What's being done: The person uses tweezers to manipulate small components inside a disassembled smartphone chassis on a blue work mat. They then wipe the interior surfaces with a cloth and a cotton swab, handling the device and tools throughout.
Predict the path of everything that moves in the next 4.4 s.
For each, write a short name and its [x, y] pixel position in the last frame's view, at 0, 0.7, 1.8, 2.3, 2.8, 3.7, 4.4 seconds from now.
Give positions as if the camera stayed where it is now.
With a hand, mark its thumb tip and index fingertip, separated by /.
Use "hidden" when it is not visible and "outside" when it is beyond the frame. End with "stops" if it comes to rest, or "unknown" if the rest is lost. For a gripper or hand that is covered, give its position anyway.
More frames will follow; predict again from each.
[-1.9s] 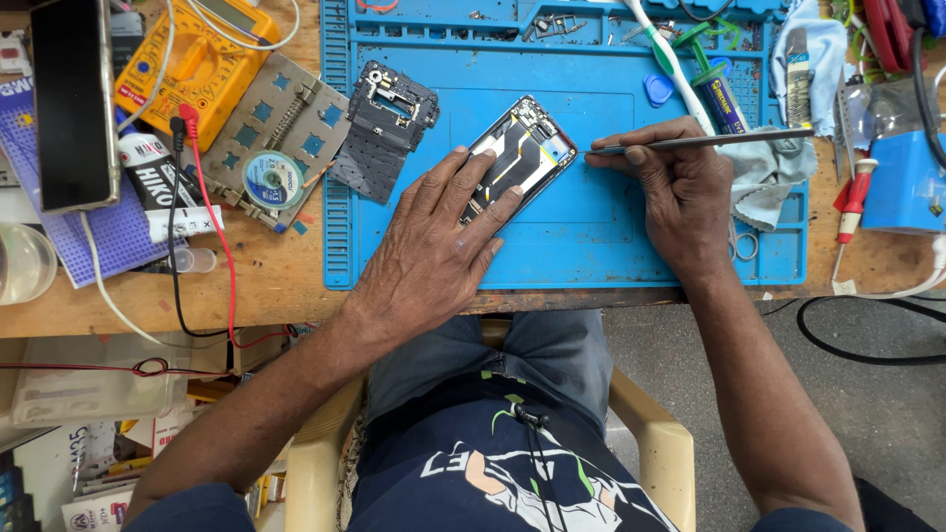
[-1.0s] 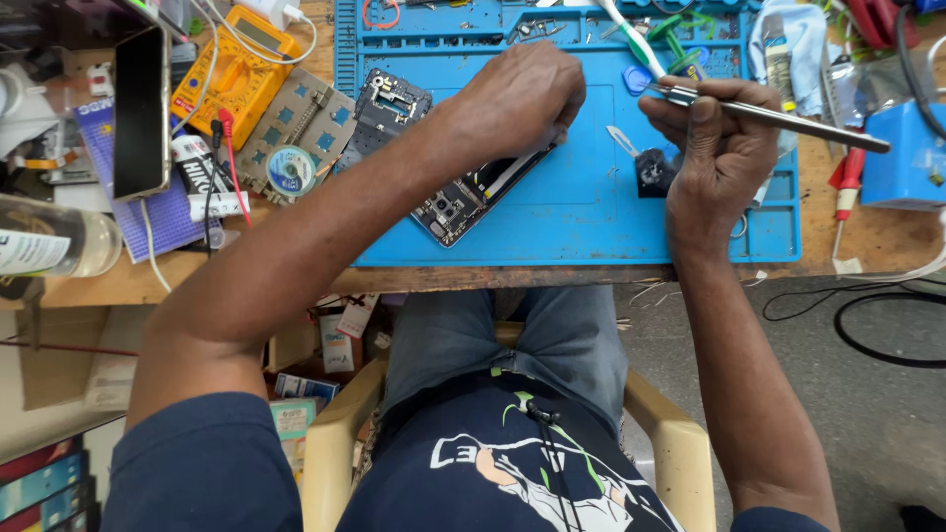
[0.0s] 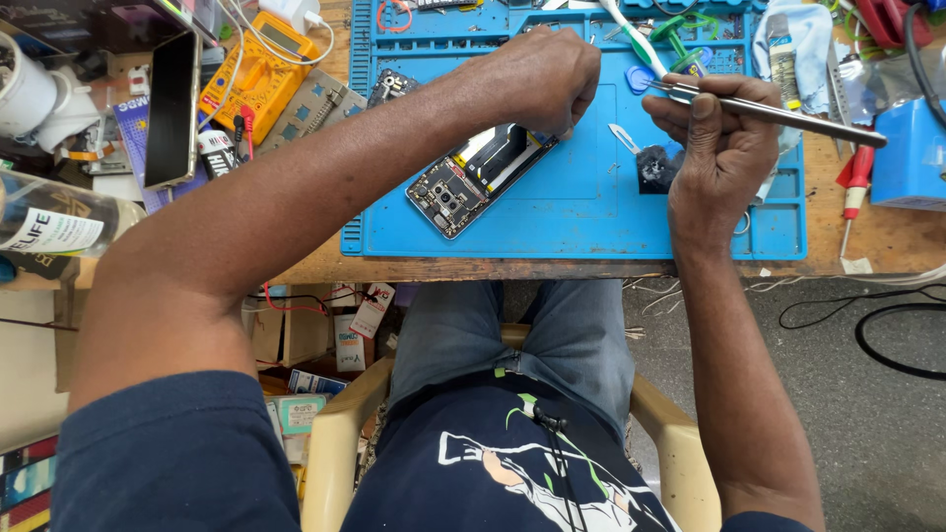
opened smartphone chassis: [482, 168] [492, 160] [503, 162] [496, 164] [493, 169] [482, 166] [460, 165]
metal tweezers: [764, 111] [680, 124] [671, 177] [710, 209] [669, 150] [654, 151] [580, 191]
left hand: [560, 130]/[565, 117] [532, 167]/[514, 85] [547, 197]/[544, 117] [501, 229]/[487, 189] [470, 247]/[459, 162] [478, 249]/[460, 161] [462, 251]/[419, 148]
right hand: [703, 94]/[702, 92] [621, 125]/[618, 114] [619, 157]/[623, 136] [639, 188]/[644, 164] [603, 138]/[608, 128] [590, 133]/[593, 122] [544, 149]/[552, 147]

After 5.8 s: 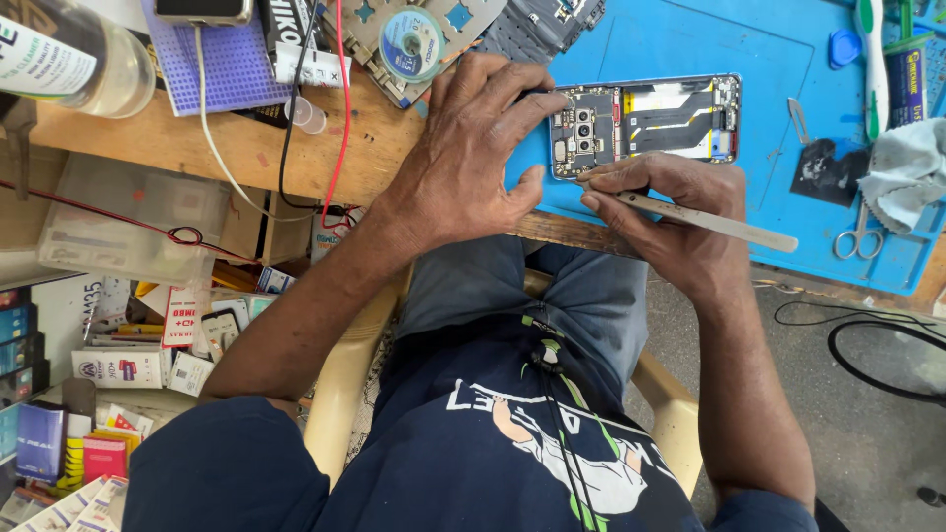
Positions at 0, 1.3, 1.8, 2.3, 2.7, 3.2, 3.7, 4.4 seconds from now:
opened smartphone chassis: [645, 126] [644, 123] [643, 123] [644, 124] [644, 123] [643, 123] [640, 124] [647, 151]
metal tweezers: [687, 216] [684, 203] [682, 202] [686, 201] [681, 201] [750, 188] [711, 249] [692, 292]
left hand: [534, 172]/[558, 92] [546, 148]/[553, 101] [546, 149]/[553, 103] [546, 149]/[553, 103] [546, 147]/[553, 101] [545, 146]/[553, 98] [550, 189]/[576, 77] [570, 220]/[585, 121]
right hand: [590, 201]/[604, 185] [595, 186]/[599, 176] [591, 192]/[597, 185] [592, 192]/[597, 182] [591, 192]/[597, 185] [651, 169]/[660, 162] [641, 203]/[654, 187] [652, 236]/[666, 232]

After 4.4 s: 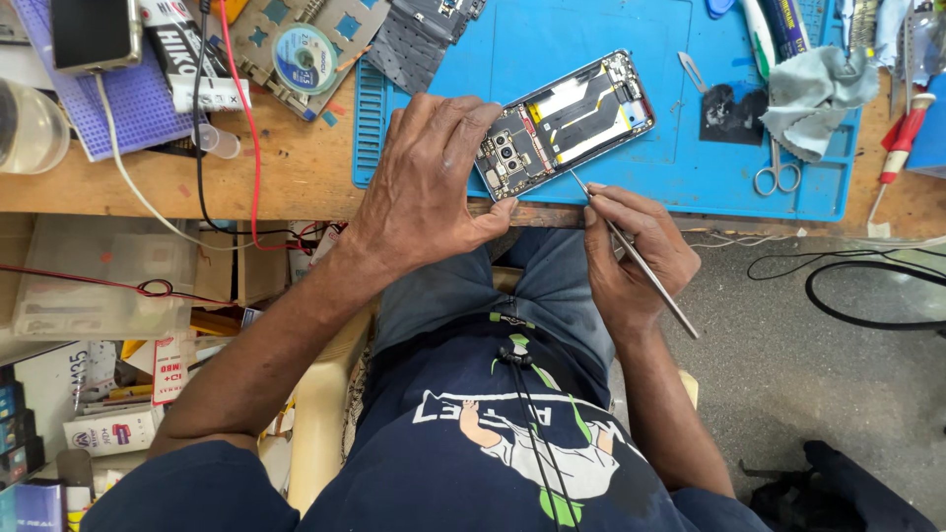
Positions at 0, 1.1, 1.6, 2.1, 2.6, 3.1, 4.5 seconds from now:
opened smartphone chassis: [562, 126] [574, 132] [564, 104] [559, 96] stops
metal tweezers: [634, 254] [642, 220] [708, 179] [656, 221] [634, 233] [616, 234] [609, 214]
left hand: [507, 206]/[495, 106] [532, 218]/[506, 124] [543, 242]/[575, 107] [542, 198]/[589, 108] [542, 212]/[583, 116] stops
right hand: [588, 208]/[597, 200] [621, 188]/[629, 159] [715, 144]/[694, 85] [627, 188]/[637, 167] [612, 195]/[617, 171] [599, 194]/[607, 171] [594, 181]/[606, 156]

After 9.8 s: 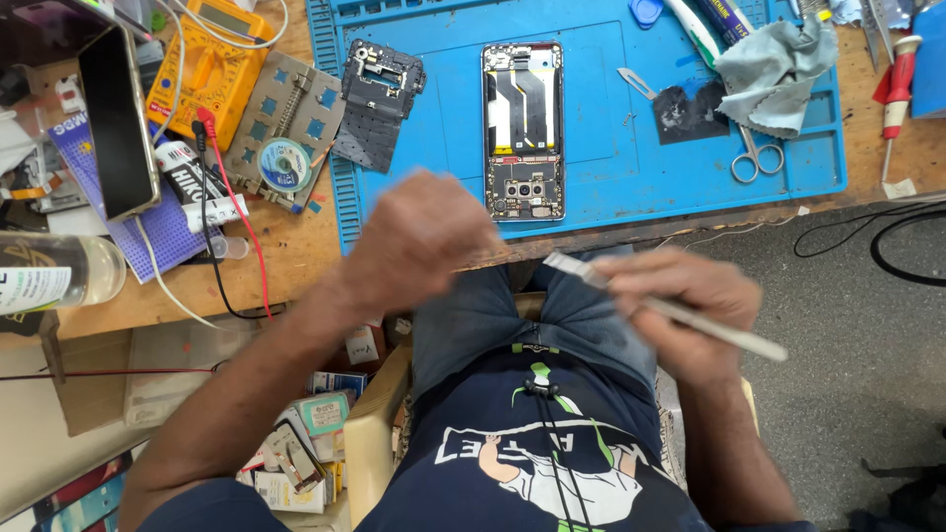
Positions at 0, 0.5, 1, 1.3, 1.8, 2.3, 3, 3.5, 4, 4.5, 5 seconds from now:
opened smartphone chassis: [523, 133] [524, 130] [526, 101] stops
metal tweezers: [665, 306] [624, 255] [621, 231] [616, 235] [620, 252] [614, 243] [604, 235] [599, 231] stops
left hand: [489, 240]/[473, 236] [537, 239]/[553, 128] [547, 194]/[558, 99] stops
right hand: [619, 286]/[620, 273] [592, 224]/[592, 203] [592, 201]/[593, 180] [589, 207]/[586, 184] [593, 226]/[586, 206] [588, 212]/[582, 192] [582, 205]/[577, 180] [580, 202]/[577, 175] [574, 201]/[570, 176] [573, 201]/[570, 174] [576, 206]/[572, 182]

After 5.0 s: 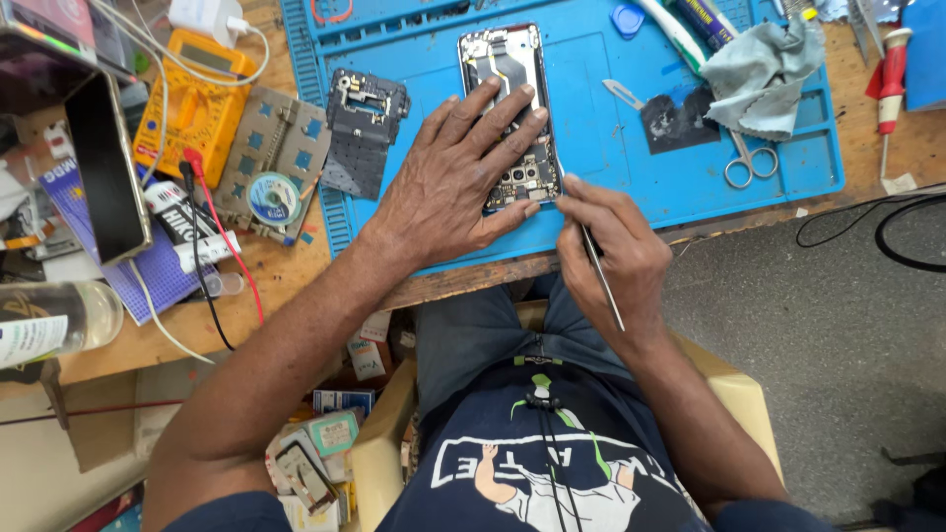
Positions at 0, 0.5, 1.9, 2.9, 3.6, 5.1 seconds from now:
metal tweezers: [588, 245] [590, 255] [587, 258] [593, 267] [592, 262] [829, 45]
light grey-blue cleaning cloth: [760, 77] [760, 77] [760, 77] [760, 77] [760, 77] [644, 156]
right hand: [571, 218]/[565, 195] [571, 224]/[564, 203] [568, 218]/[571, 200] [570, 224]/[573, 206] [570, 224]/[569, 202] [674, 139]/[670, 114]

